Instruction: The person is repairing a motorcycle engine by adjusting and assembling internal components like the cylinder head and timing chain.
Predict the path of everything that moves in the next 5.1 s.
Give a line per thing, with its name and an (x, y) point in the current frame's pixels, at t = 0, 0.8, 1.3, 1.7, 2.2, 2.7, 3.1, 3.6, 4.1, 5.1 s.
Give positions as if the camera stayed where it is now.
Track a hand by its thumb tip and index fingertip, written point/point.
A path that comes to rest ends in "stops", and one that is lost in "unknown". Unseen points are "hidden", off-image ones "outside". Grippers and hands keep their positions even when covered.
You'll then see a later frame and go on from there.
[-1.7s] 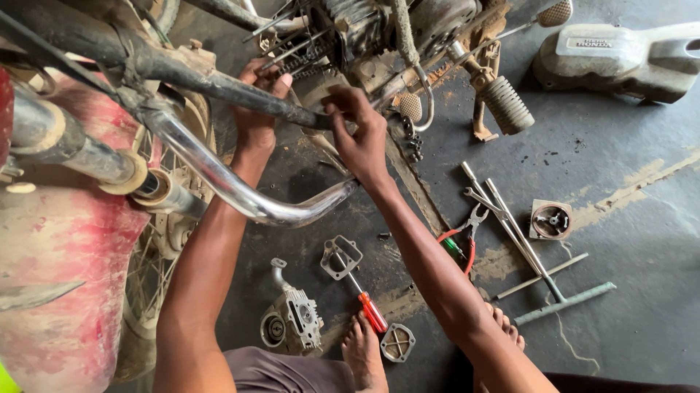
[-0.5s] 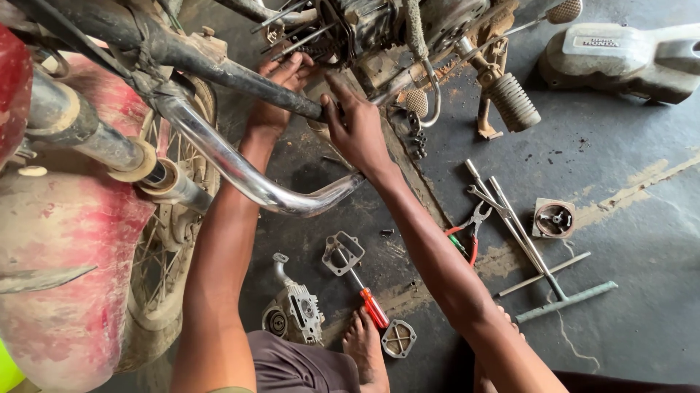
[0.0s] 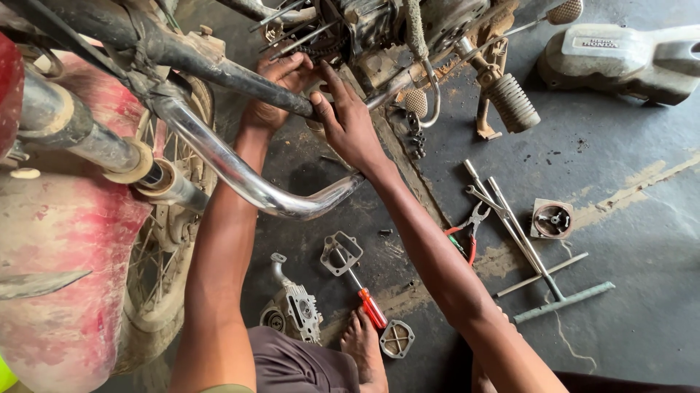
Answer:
metal cylinder head gasket: (341, 253) (341, 253) (341, 253) (339, 240) (343, 233) (333, 200) (320, 189) (329, 187) (325, 186) (318, 159)
timing chain: (324, 51) (329, 71) (333, 66) hidden hidden hidden hidden hidden hidden hidden
left hand: (295, 58)/(307, 65) (317, 102)/(317, 97) (323, 91)/(322, 82) (315, 87)/(319, 74) (298, 84)/(299, 85) (317, 187)/(321, 178) (316, 177)/(317, 151) (316, 172)/(324, 168) (310, 165)/(321, 156) (311, 164)/(311, 148)
right hand: (312, 98)/(325, 60) (345, 109)/(344, 88) (388, 170)/(379, 159) (349, 231)/(349, 208) (344, 222)/(339, 211) (354, 178)/(345, 173) (346, 190)/(341, 177) (353, 182)/(352, 177) (351, 181)/(351, 177) (342, 168)/(340, 164)

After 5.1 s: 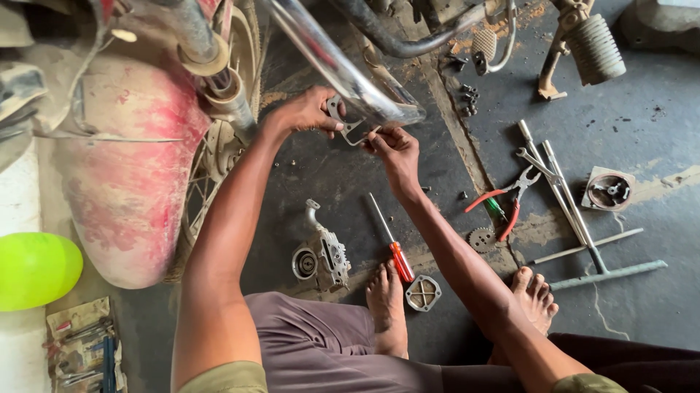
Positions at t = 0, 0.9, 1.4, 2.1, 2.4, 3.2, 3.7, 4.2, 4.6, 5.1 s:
metal cylinder head gasket: (351, 120) (352, 117) (344, 136) (334, 112) (331, 89) (320, 4) outside (301, 2) (281, 19) (291, 36)
left hand: (341, 126)/(343, 111) (344, 137)/(338, 119) (336, 154)/(334, 136) (327, 115)/(314, 102) (326, 141)/(329, 97) outside outside outside (282, 13)/(278, 22) (294, 39)/(304, 25)
right hand: (373, 133)/(372, 129) (363, 120)/(370, 104) (368, 113)/(366, 103) (354, 126)/(359, 109) (343, 112)/(347, 98) (445, 114)/(437, 107) (432, 125)/(424, 117) (382, 33)/(373, 19) (344, 9)/outside outside/(332, 29)

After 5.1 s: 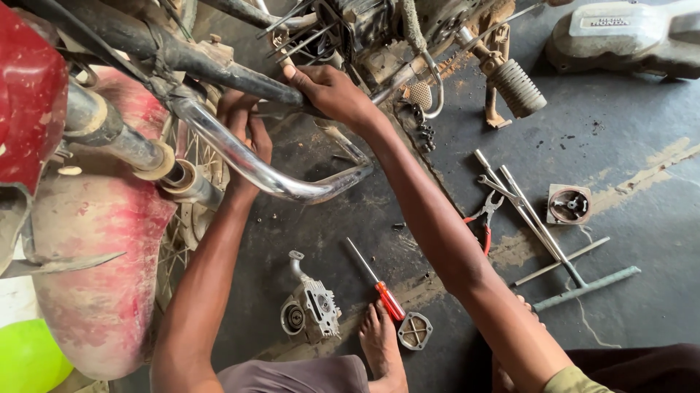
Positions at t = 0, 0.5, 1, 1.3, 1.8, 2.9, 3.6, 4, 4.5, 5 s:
metal cylinder head gasket: (245, 112) (257, 126) (251, 96) (254, 80) (239, 73) (264, 62) (268, 60) (264, 63) (268, 66) (273, 68)
left hand: (251, 111)/(259, 97) (274, 154)/(239, 118) (213, 108)/(217, 83) (243, 92)/(244, 81) (235, 63)/(210, 66) (254, 57)/(248, 42) (270, 63)/(246, 41) (285, 79)/(248, 50) (288, 85)/(260, 49) (308, 82)/(267, 36)
right hand: (285, 71)/(288, 94) (284, 67)/(305, 110) (299, 61)/(295, 105) (304, 61)/(297, 87) (314, 74)/(302, 89) (316, 83)/(311, 92) (313, 84)/(307, 91) (312, 85)/(308, 89) (314, 87)/(310, 94) (318, 91)/(315, 90)

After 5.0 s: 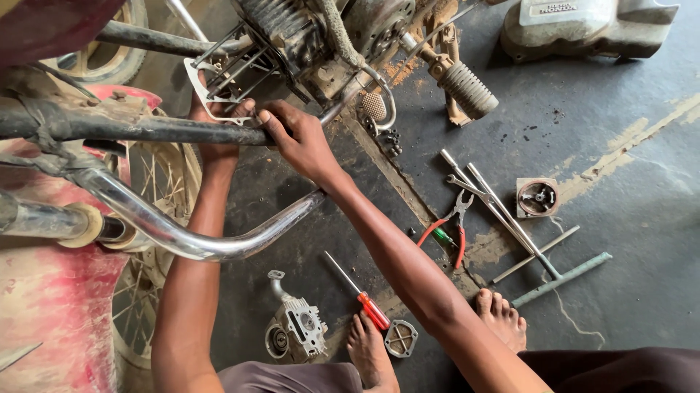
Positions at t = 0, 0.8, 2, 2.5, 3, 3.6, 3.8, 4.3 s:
metal cylinder head gasket: (217, 93) (210, 92) (227, 76) (243, 69) (251, 66) stops
left hand: (255, 102)/(206, 61) (221, 104)/(201, 65) (252, 95)/(217, 53) (273, 88)/(227, 45) (275, 89)/(230, 43) (276, 95)/(232, 44) (275, 94)/(231, 62) (273, 96)/(252, 95)
right hand: (262, 114)/(262, 111) (240, 133)/(226, 111) (247, 112)/(244, 83) (295, 114)/(298, 95) (281, 120)/(283, 86) (270, 118)/(278, 77) (271, 120)/(278, 79) (272, 111)/(276, 77)

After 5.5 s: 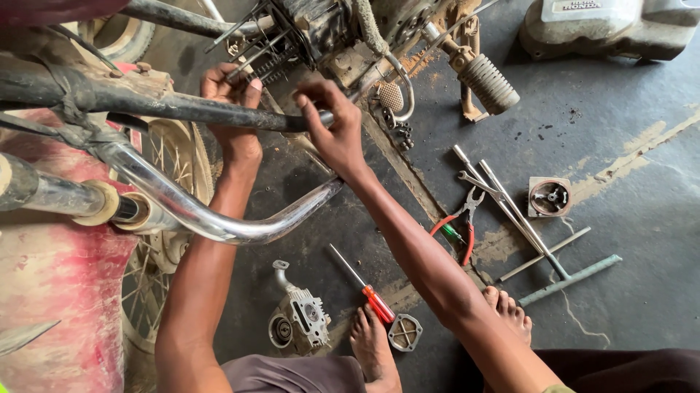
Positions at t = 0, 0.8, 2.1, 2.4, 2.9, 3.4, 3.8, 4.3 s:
timing chain: (266, 72) (264, 58) (269, 73) (271, 74) (274, 75) (269, 81) (271, 81) (281, 84)
left hand: (258, 84)/(234, 70) (243, 92)/(215, 64) (240, 118)/(261, 102) (229, 149)/(248, 133) (232, 153)/(249, 137) (242, 153)/(257, 137) (248, 151)/(261, 135) (280, 100)/(291, 86)
right hand: (300, 100)/(300, 85) (251, 127)/(252, 78) (252, 143)/(244, 98) (255, 144)/(246, 100) (257, 144)/(249, 103) (256, 149)/(249, 107) (255, 154)/(249, 110) (263, 144)/(263, 107)

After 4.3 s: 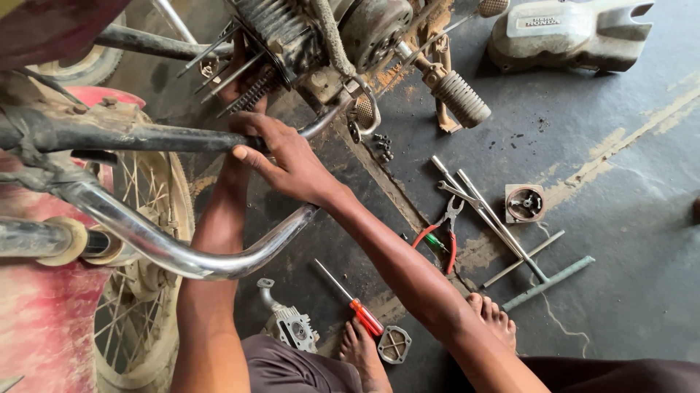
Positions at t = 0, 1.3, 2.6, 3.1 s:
metal cylinder head gasket: (260, 48) (271, 54) (264, 65) (260, 49)
left hand: (252, 108)/(263, 93) (281, 120)/(263, 91) (275, 123)/(262, 82) (248, 127)/(245, 105)
right hand: (235, 154)/(235, 117) (301, 126)/(302, 108) (292, 117)/(266, 87) (305, 154)/(291, 142)

